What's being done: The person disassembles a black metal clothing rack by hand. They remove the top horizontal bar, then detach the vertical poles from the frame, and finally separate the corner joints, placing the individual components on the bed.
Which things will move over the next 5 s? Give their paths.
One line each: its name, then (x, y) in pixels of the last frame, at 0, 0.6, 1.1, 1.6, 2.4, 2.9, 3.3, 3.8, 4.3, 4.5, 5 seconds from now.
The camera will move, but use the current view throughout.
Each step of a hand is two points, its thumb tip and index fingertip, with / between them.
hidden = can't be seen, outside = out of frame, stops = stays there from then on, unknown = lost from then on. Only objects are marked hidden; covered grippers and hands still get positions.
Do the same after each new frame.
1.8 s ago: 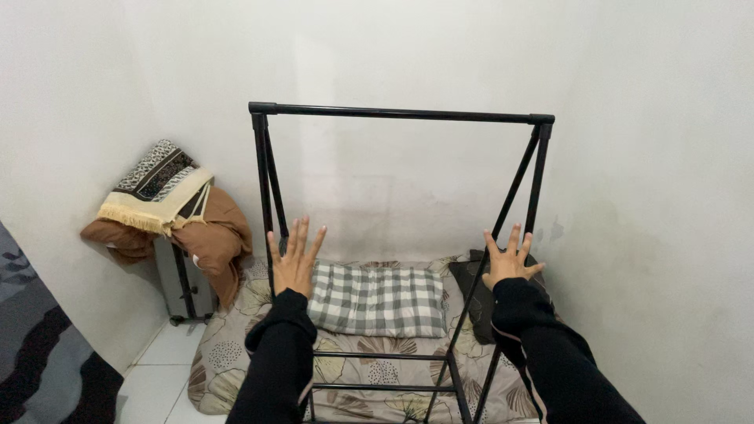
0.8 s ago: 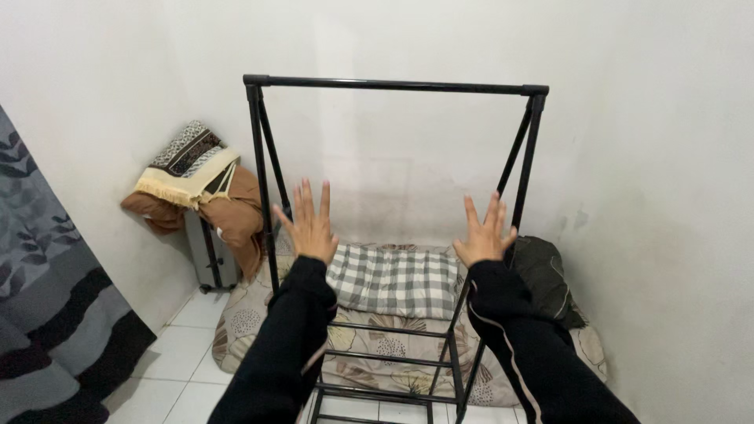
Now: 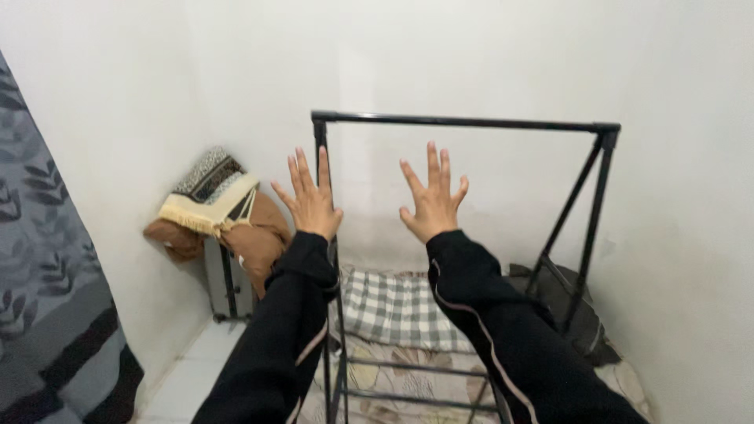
left hand: (338, 212)/(320, 149) (343, 157)/(315, 113) (332, 156)/(315, 114) (332, 160)/(320, 118) (451, 177)/(458, 133) (298, 276)/(275, 271) (293, 276)/(273, 275) (362, 357)/(346, 325) outside/(414, 417) outside/(412, 421) outside/(415, 413)
right hand: (403, 212)/(403, 163) (359, 164)/(351, 118) (353, 162)/(336, 118) (463, 164)/(452, 122) (550, 214)/(589, 179) (549, 286)/(556, 267) (546, 281)/(549, 267) (539, 269)/(550, 257) (511, 384)/(513, 374) (511, 378)/(519, 377) (500, 408)/(520, 403)

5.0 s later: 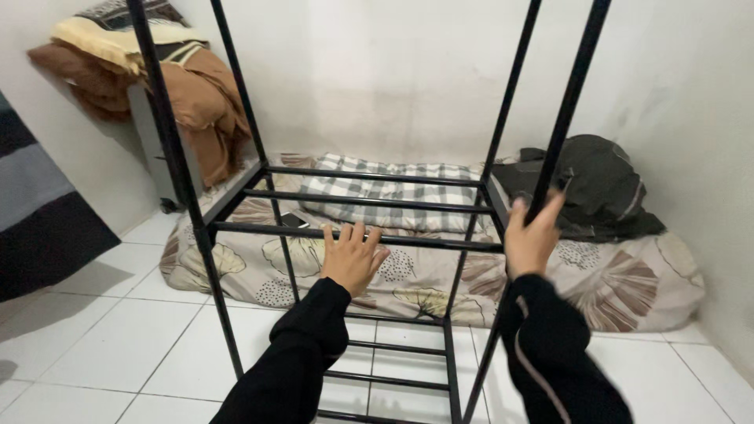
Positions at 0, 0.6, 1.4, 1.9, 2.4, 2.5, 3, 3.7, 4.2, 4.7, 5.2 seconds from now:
left hand: (389, 253)/(378, 230) (315, 243)/(313, 200) (243, 261)/(220, 243) (245, 251)/(224, 242) (240, 267)/(213, 260) (240, 269)/(212, 262) (222, 285)/(190, 251) outside outside outside outside
right hand: (521, 200)/(558, 186) (477, 244)/(504, 211) (348, 281)/(338, 245) (356, 318)/(352, 273) outside/(438, 395) outside/(438, 395) (437, 305)/(434, 269) outside outside outside outside

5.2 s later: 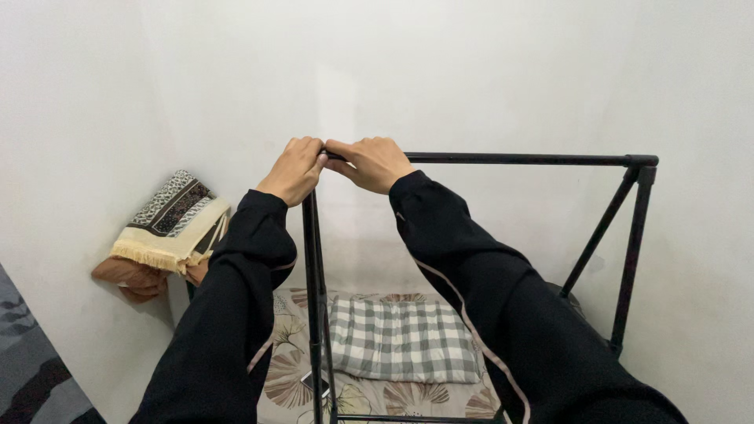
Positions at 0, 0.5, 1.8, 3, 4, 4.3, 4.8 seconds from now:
long black metal hanging bar: (476, 158) (470, 160) (462, 163) (469, 160) (430, 161) (457, 179) (400, 108)
left hand: (324, 157)/(322, 155) (326, 153)/(326, 160) (313, 137)/(315, 148) (351, 151)/(332, 154) (599, 173)/(583, 168) (609, 179)/(586, 169) (582, 173)/(555, 162)
right hand: (327, 162)/(336, 153) (325, 166)/(330, 154) (320, 163)/(329, 153) (460, 170)/(462, 158) (601, 178)/(603, 168) (597, 183)/(598, 166) (596, 187)/(597, 170)

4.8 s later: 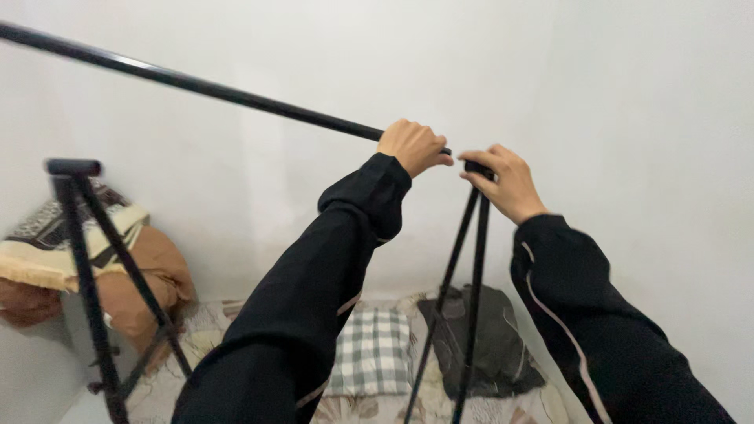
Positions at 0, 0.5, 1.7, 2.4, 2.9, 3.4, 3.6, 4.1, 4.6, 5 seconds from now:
long black metal hanging bar: (224, 93) (252, 238) (473, 204) (552, 343) (516, 341) (456, 384) (450, 375) (444, 383) stops
short black pole with corner joint: (457, 241) (457, 241) (457, 241) (457, 241) (457, 241) (457, 241) (457, 241) (457, 241) (457, 241) (479, 184)
left hand: (453, 160)/(428, 150) outside/(474, 21) (488, 258)/(499, 250) (582, 353)/(554, 332) (537, 352)/(527, 358) (471, 403)/(454, 403) (460, 407)/(440, 396) (489, 305)/(471, 292) (495, 205)/(455, 176) (490, 176)/(486, 187)
right hand: (463, 175)/(464, 157) (407, 209)/(414, 148) (449, 385)/(440, 391) (567, 416)/(575, 397) (543, 363)/(541, 359) (462, 358)/(467, 347) (450, 369)/(456, 355) (468, 283)/(463, 271) (495, 151)/(461, 142) (479, 141)/(465, 155)

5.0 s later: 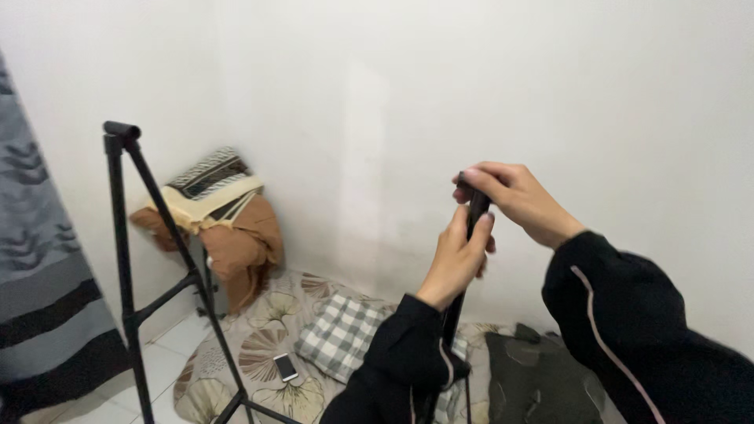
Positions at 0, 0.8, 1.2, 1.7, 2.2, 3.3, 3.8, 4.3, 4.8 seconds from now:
short black pole with corner joint: (468, 224) (476, 206) (478, 212) (495, 212) (485, 206) (467, 274) (470, 266) (484, 266) (478, 248)
left hand: (485, 218)/(482, 230) (485, 206)/(492, 238) (483, 215)/(492, 240) (484, 215)/(498, 235) (484, 210)/(489, 242) (487, 196)/(498, 221) (494, 199)/(489, 227) (500, 229)/(493, 252) (471, 204)/(482, 241)
right hand: (464, 175)/(456, 187) (465, 195)/(473, 201) (461, 207)/(472, 211) (479, 180)/(490, 178) (482, 195)/(499, 197) (474, 183)/(494, 189) (472, 182)/(493, 191) (465, 212)/(476, 218) (441, 191)/(472, 184)

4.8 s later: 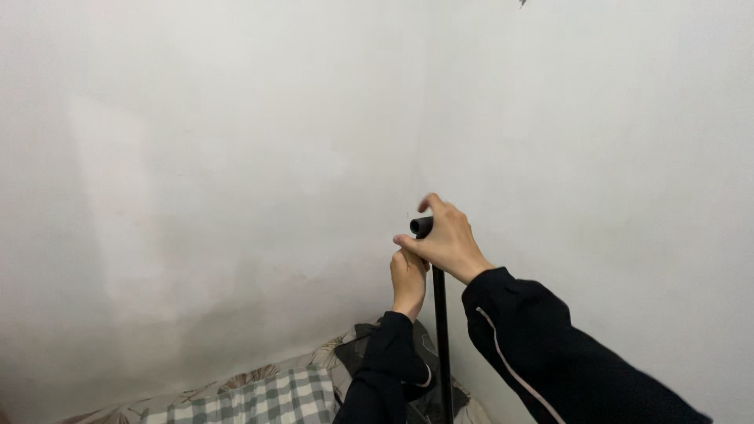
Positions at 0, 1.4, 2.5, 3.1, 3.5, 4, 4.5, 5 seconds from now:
short black pole with corner joint: (418, 271) (430, 262) (435, 264) (426, 272) (448, 168) (448, 216) (337, 291) (330, 296)
left hand: (407, 235)/(424, 264) (449, 265)/(435, 257) (441, 250)/(456, 264) (438, 251)/(449, 268) (465, 244)/(467, 263) (438, 241)/(428, 236) (394, 248)/(387, 246) (403, 321)/(388, 310)
right hand: (398, 233)/(420, 219) (409, 243)/(412, 234) (412, 215)/(423, 226) (407, 215)/(419, 226) (469, 54)/(479, 67) (449, 150)/(461, 166) (405, 245)/(407, 234) (439, 355)/(427, 352)

